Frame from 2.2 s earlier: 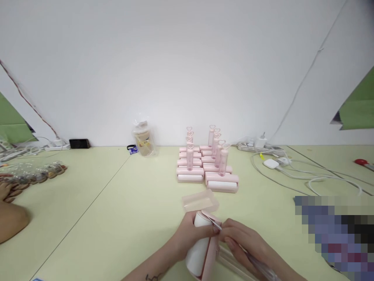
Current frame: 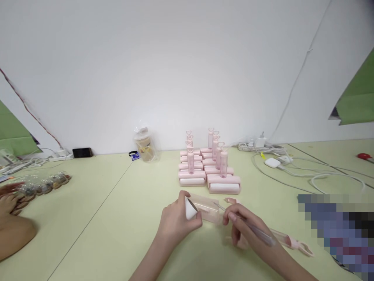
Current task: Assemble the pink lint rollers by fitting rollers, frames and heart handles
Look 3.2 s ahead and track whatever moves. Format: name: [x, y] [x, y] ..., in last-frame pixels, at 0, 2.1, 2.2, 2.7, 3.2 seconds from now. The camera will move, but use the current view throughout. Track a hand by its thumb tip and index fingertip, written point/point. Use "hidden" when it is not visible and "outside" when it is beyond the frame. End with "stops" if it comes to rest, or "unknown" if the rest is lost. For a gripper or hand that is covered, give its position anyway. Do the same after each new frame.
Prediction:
white lint roll: [188, 209] [161, 188] [159, 188] [154, 190] [154, 190]
pink roller frame: [237, 222] [237, 222] [237, 222] [211, 232] [181, 190]
translucent pink roller cover: [206, 209] [162, 197] [161, 196] [154, 197] [154, 197]
clear handle tube: [277, 237] [277, 237] [277, 237] [235, 238] [272, 203]
thin clear-handled screwdriver: [248, 225] [283, 227] [259, 209] [250, 229] [280, 208]
left hand: [198, 212]/[191, 198] [166, 196]/[168, 180] [170, 195]/[169, 176] [229, 225]/[219, 213] [188, 193]/[183, 179]
right hand: [230, 211]/[228, 220] [259, 229]/[258, 229] [259, 227]/[257, 221] [228, 234]/[227, 235] [259, 204]/[259, 203]

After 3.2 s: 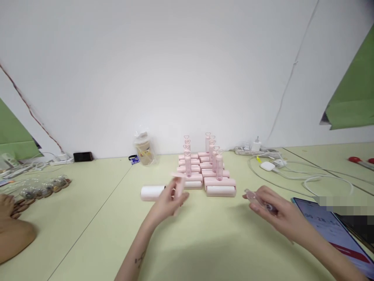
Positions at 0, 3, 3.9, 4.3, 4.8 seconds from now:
pink roller frame: [178, 191] [171, 224] [171, 224] [176, 221] [173, 203]
clear handle tube: [260, 202] [192, 253] [177, 232] [175, 229] [174, 212]
pink heart handle cap: hidden [237, 203] [162, 195] [166, 197] hidden
thin clear-handled screwdriver: [270, 208] [249, 209] hidden hidden [218, 173]
left hand: [184, 195]/[180, 181] [200, 264]/[200, 257] [180, 232]/[181, 218] [178, 224]/[179, 206] [174, 212]/[180, 204]
right hand: [251, 205]/[251, 204] [245, 213]/[242, 222] [160, 189]/[160, 193] [162, 190]/[163, 193] [206, 170]/[209, 178]

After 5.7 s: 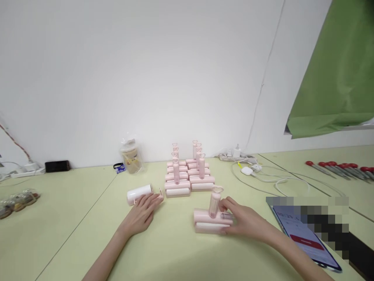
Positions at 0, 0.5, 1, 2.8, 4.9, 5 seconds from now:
white lint roll: [210, 227] [198, 233] [194, 223] [208, 227] [183, 182] [187, 183]
pink roller frame: [212, 217] [197, 223] [206, 234] hidden [229, 228] [229, 228]
translucent pink roller cover: [210, 232] [199, 238] [181, 218] [191, 220] stops
clear handle tube: [214, 205] [208, 217] [239, 256] hidden [252, 235] [252, 235]
pink heart handle cap: [217, 191] [212, 205] hidden hidden [282, 249] [282, 249]
thin clear-handled screwdriver: [227, 215] [212, 224] [245, 251] hidden [198, 206] [201, 192]
left hand: [149, 212]/[163, 200] [198, 240]/[189, 212] [168, 216]/[182, 211] [214, 206]/[205, 203] [190, 180]/[176, 166] [196, 186]/[187, 166]
right hand: [226, 230]/[223, 215] [203, 219]/[205, 222] [220, 250]/[217, 241] unknown

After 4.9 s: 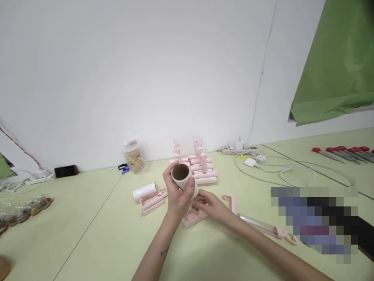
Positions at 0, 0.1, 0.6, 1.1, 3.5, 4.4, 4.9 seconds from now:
white lint roll: [184, 179] [188, 179] [198, 209] [152, 212] [147, 213] stops
pink roller frame: [231, 215] [231, 215] [231, 215] [229, 217] hidden [181, 225] [184, 224]
translucent pink roller cover: [195, 218] [195, 218] [208, 219] [153, 221] [148, 224] stops
clear handle tube: [257, 225] [257, 225] [257, 225] [249, 223] hidden [206, 225] [215, 244]
pink heart handle cap: [286, 236] [286, 236] [286, 236] hidden [222, 195] [195, 202] [174, 208]
thin clear-handled screwdriver: [202, 201] [204, 186] [250, 196] [250, 223] [239, 201] [229, 210] [231, 244]
left hand: [190, 176]/[177, 163] [197, 181]/[187, 163] [215, 215]/[210, 197] [161, 217]/[165, 201] unknown
right hand: [191, 197]/[191, 200] [206, 181]/[206, 185] [245, 197]/[244, 198] [251, 224]/[250, 224] [230, 202]/[227, 208] [214, 221]/[214, 220] [215, 258]/[223, 265]

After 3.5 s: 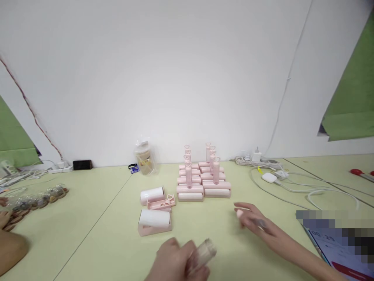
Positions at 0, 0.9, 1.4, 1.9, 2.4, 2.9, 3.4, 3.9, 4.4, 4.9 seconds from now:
pink roller frame: hidden [196, 240] [200, 242] [201, 242] [202, 242] [191, 214] [181, 222] stops
clear handle tube: hidden [218, 245] [229, 270] [249, 227] [186, 217] hidden hidden hidden hidden hidden
pink heart handle cap: [240, 213] [209, 211] [193, 209] stops
white lint roll: [217, 192] [217, 192] [217, 192] [217, 192] [217, 192] [217, 191] [230, 209] [229, 258] [229, 237] [199, 255]
pink roller frame with heart handle: [216, 183] [216, 183] [216, 183] [216, 183] [216, 183] [217, 183] [231, 199] [231, 243] [246, 229] [219, 261]
translucent pink roller cover: [217, 196] [217, 196] [217, 196] [217, 196] [217, 196] [218, 196] [230, 214] [228, 267] [201, 234] [205, 227]
thin clear-handled screwdriver: [258, 222] [246, 231] [247, 273] [269, 250] [198, 213] [236, 189] [243, 202] [238, 240] [295, 244] [260, 235]
right hand: [247, 221]/[242, 228] [228, 241]/[227, 240] outside [258, 244]/[242, 225] [194, 218]/[192, 209] [227, 190]/[227, 184] [235, 207]/[235, 200] [226, 237]/[227, 232] [258, 222]/[252, 216] [246, 226]/[238, 212]

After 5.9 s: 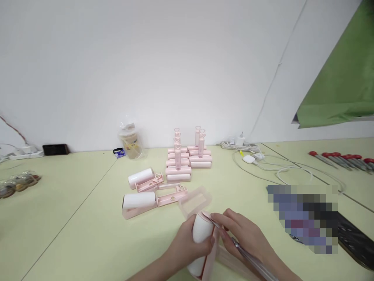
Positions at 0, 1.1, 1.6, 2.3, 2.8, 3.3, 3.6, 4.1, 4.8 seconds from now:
white lint roll: [200, 244] [194, 218] [195, 218] [186, 208] [186, 208] [185, 205] [190, 192] [198, 176] [198, 180]
pink roller frame with heart handle: [214, 252] [228, 195] [230, 187] [229, 186] [233, 196] stops
translucent pink roller cover: [195, 201] [195, 201] [202, 194] [200, 203] stops
thin clear-handled screwdriver: [245, 254] [240, 191] [237, 184] [225, 180] [231, 236] [225, 218] [237, 186] [208, 159] [201, 173]
left hand: [215, 236]/[213, 225] [205, 224]/[196, 216] [199, 224]/[197, 209] [189, 214]/[190, 201] [194, 211]/[191, 198] [190, 209]/[188, 195] [196, 196]/[191, 186] [206, 177]/[201, 169] [206, 182]/[201, 171]
right hand: [224, 225]/[208, 217] [227, 181]/[221, 182] [227, 177]/[222, 175] [215, 177]/[214, 174] [208, 212]/[204, 221] [206, 202]/[204, 208] [218, 173]/[224, 185] [204, 186]/[201, 169] [209, 174]/[199, 164]

